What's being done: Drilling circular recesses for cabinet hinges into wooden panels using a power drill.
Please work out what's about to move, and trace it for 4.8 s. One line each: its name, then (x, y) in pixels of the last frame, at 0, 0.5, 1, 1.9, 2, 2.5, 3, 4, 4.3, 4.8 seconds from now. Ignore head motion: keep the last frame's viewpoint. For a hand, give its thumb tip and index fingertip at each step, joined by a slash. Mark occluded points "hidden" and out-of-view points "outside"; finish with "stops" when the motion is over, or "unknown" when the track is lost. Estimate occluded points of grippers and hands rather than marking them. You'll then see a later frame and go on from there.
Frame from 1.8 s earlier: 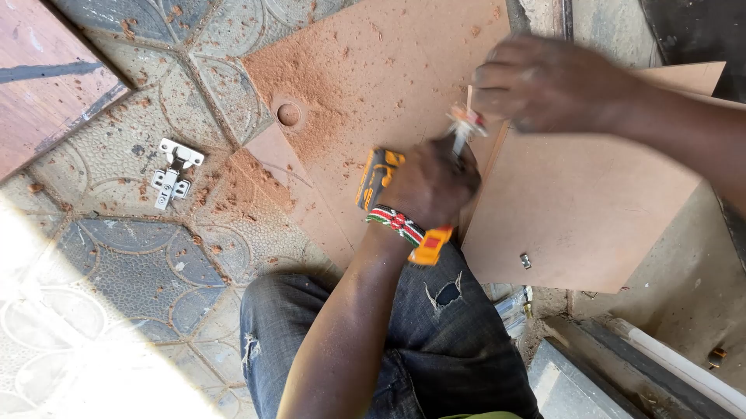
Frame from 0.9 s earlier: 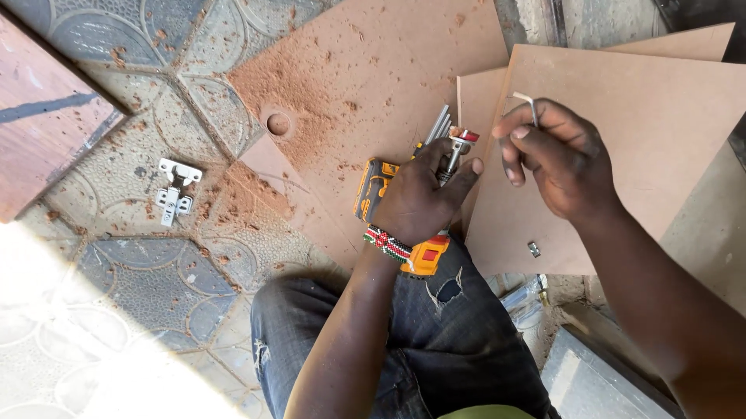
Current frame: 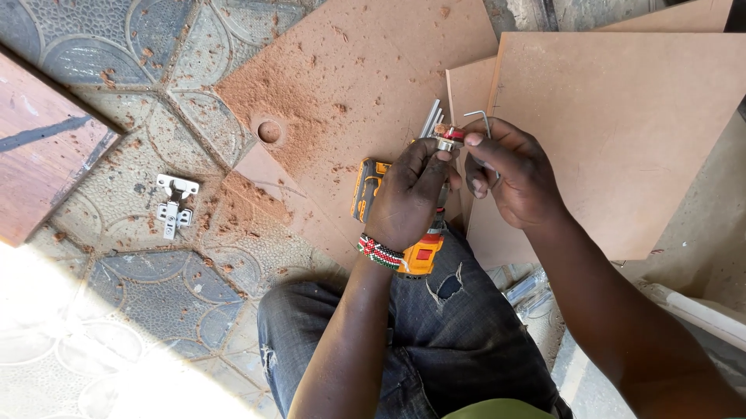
orange cordless drill with red boring bit: (424, 223) (426, 225) (427, 224) (424, 224) (424, 224) (424, 223) (427, 219) (436, 208) (438, 210) (443, 203)
silver L-shaped hex key: (487, 126) (492, 131) (503, 122) (463, 153) (462, 152) (461, 155) (462, 156) (465, 160) (493, 130) (472, 138)
left hand: (440, 156)/(456, 159) (451, 157)/(457, 163) (453, 157)/(448, 172) (453, 159)/(452, 173) (453, 159)/(452, 173) (453, 160)/(450, 175) (452, 153)/(453, 168) (456, 148)/(459, 168) (452, 147)/(464, 162) (455, 140)/(469, 158)
right hand: (472, 142)/(459, 142) (471, 139)/(462, 144) (505, 130)/(475, 145) (478, 158)/(464, 162) (480, 158)/(465, 163) (478, 159)/(464, 166) (481, 156)/(465, 166) (488, 164)/(467, 168) (459, 148)/(459, 135) (467, 149)/(446, 136)

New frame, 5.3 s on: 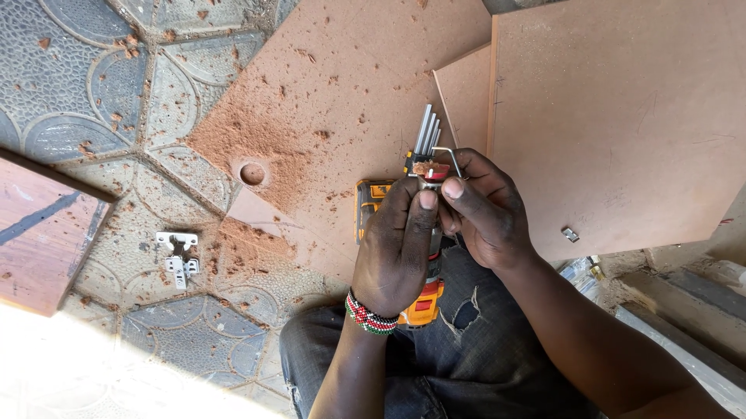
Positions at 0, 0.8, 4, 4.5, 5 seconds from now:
silver L-shaped hex key: (457, 166) (457, 161) hidden (456, 191) (440, 193)
left hand: (427, 194)/(450, 203) (427, 196)/(447, 200) (412, 196)/(432, 209) (420, 197)/(434, 191) (415, 199)/(436, 205)
right hand: (449, 185)/(427, 155) (453, 184)/(434, 162) (367, 414)/(315, 344) (481, 202)/(464, 223) (454, 206)/(442, 225)

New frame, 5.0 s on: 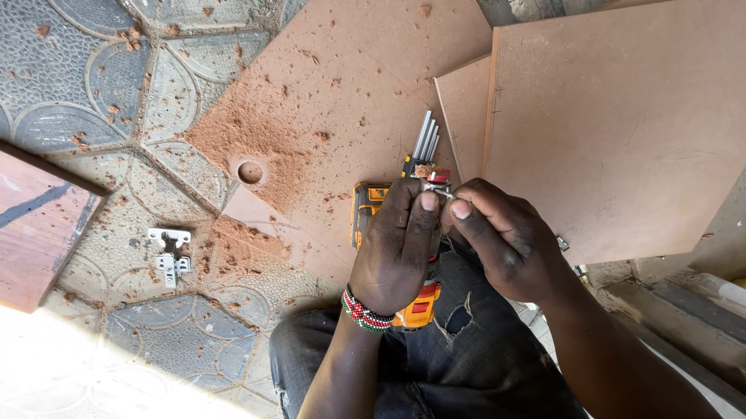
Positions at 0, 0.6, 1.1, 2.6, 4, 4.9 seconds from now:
silver L-shaped hex key: (448, 196) (445, 199) (450, 212) (436, 240) (415, 255) (391, 211)
left hand: (425, 200)/(443, 207) (424, 199)/(441, 207) (428, 203)/(439, 204) (430, 207)/(441, 205) (426, 236)/(443, 207) (424, 239)/(430, 233)
right hand: (461, 209)/(448, 227) (454, 207)/(448, 229) (456, 239)/(465, 239) (430, 300)/(430, 261) (398, 275)/(418, 224) (369, 219)/(402, 217)

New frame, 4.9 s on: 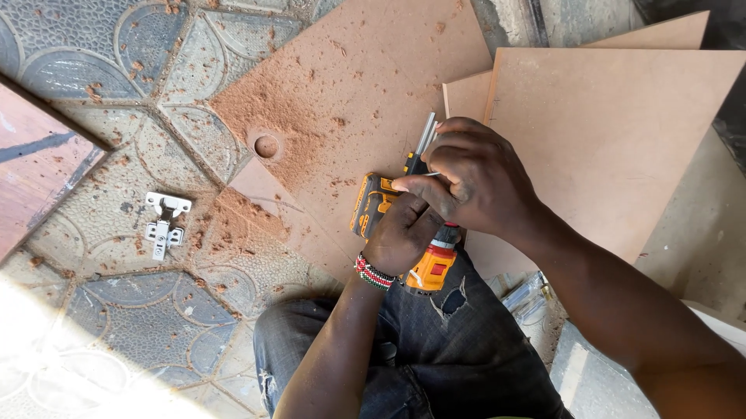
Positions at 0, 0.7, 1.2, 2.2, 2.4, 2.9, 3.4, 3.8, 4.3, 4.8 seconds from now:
orange cordless drill with red boring bit: (436, 241) (438, 237) (445, 233) (426, 241) (419, 242) (418, 241) stops
silver L-shaped hex key: (427, 176) (428, 174) (431, 164) (489, 126) (506, 129) (464, 173) (436, 168) (431, 169) (427, 171) (425, 169)
left hand: (441, 216)/(445, 212) (436, 207)/(453, 202) (443, 206)/(452, 189) (430, 208)/(431, 183) (420, 206)/(426, 177) (418, 205)/(422, 175) (438, 200)/(419, 179) (438, 201)/(419, 181) (434, 203)/(412, 169) (433, 202)/(411, 168)
right hand: (404, 182)/(435, 182) (404, 192)/(431, 171) (395, 179)/(436, 175) (506, 119)/(470, 121) (513, 136)/(486, 133) (480, 181)/(470, 157) (462, 167)/(442, 162) (458, 162)/(439, 165) (486, 173)/(433, 163) (473, 164)/(430, 162)

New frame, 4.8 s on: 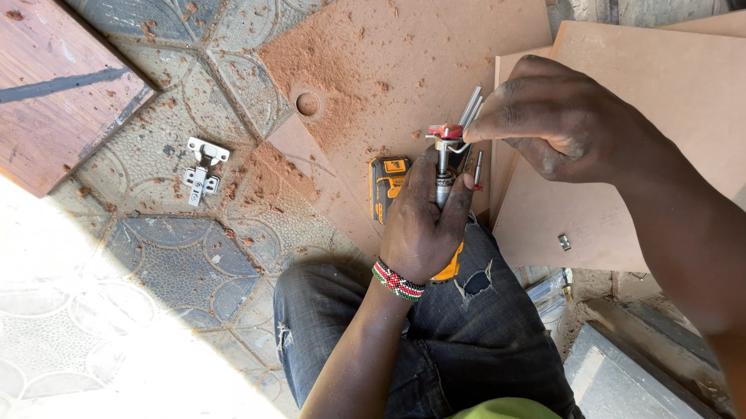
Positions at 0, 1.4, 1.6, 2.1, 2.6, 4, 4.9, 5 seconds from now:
orange cordless drill with red boring bit: (441, 221) (438, 222) (436, 222) (434, 221) (436, 225) (418, 251) stops
silver L-shaped hex key: (465, 147) (449, 143) (449, 145) (449, 143) (446, 148) hidden (408, 225) (400, 231)
hex key set in yellow and black holder: (465, 122) (465, 122) (465, 122) (465, 122) (465, 122) (450, 135) (263, 246) (258, 245)
left hand: (469, 184)/(450, 143) (461, 183)/(439, 148) (458, 182)/(435, 153) (455, 181)/(435, 153) (457, 182)/(441, 162) (345, 181)/(368, 176) (243, 225)/(255, 224) (238, 222)/(250, 225)
right hand: (519, 148)/(473, 140) (499, 142)/(469, 145) (478, 148)/(463, 142) (464, 135)/(463, 135) (457, 151)/(462, 142) (431, 159)/(464, 150) (431, 217)/(431, 252) (412, 233)/(402, 236)

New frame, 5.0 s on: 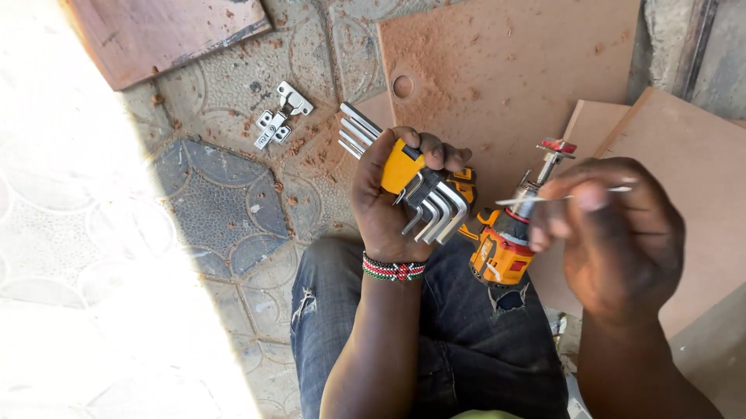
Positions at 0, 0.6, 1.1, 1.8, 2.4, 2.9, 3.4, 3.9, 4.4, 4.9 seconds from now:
silver L-shaped hex key: (562, 197) (469, 203) (460, 169) (433, 185) (431, 197) (426, 198) (429, 192) hidden hidden hidden
hex key set in yellow and black holder: (403, 170) (402, 163) (414, 162) (406, 158) (403, 160) (416, 167) (422, 167) (440, 174) (439, 170) (427, 164)
left hand: (385, 144)/(411, 146) (377, 136)/(401, 142) (379, 130)/(412, 138) (371, 128)/(406, 135) (366, 128)/(405, 136) (382, 129)/(422, 143) (393, 129)/(431, 149) (421, 134)/(456, 151) (412, 131)/(451, 146) (391, 132)/(427, 139)
right hand: (582, 199)/(557, 203) (473, 204)/(456, 194) (490, 191)/(474, 176) (453, 216)/(435, 195) (465, 248)/(443, 180) (443, 219)/(449, 137) (440, 211)/(434, 203) (456, 210)/(456, 217) (444, 193)/(465, 144) (429, 219)/(420, 193)

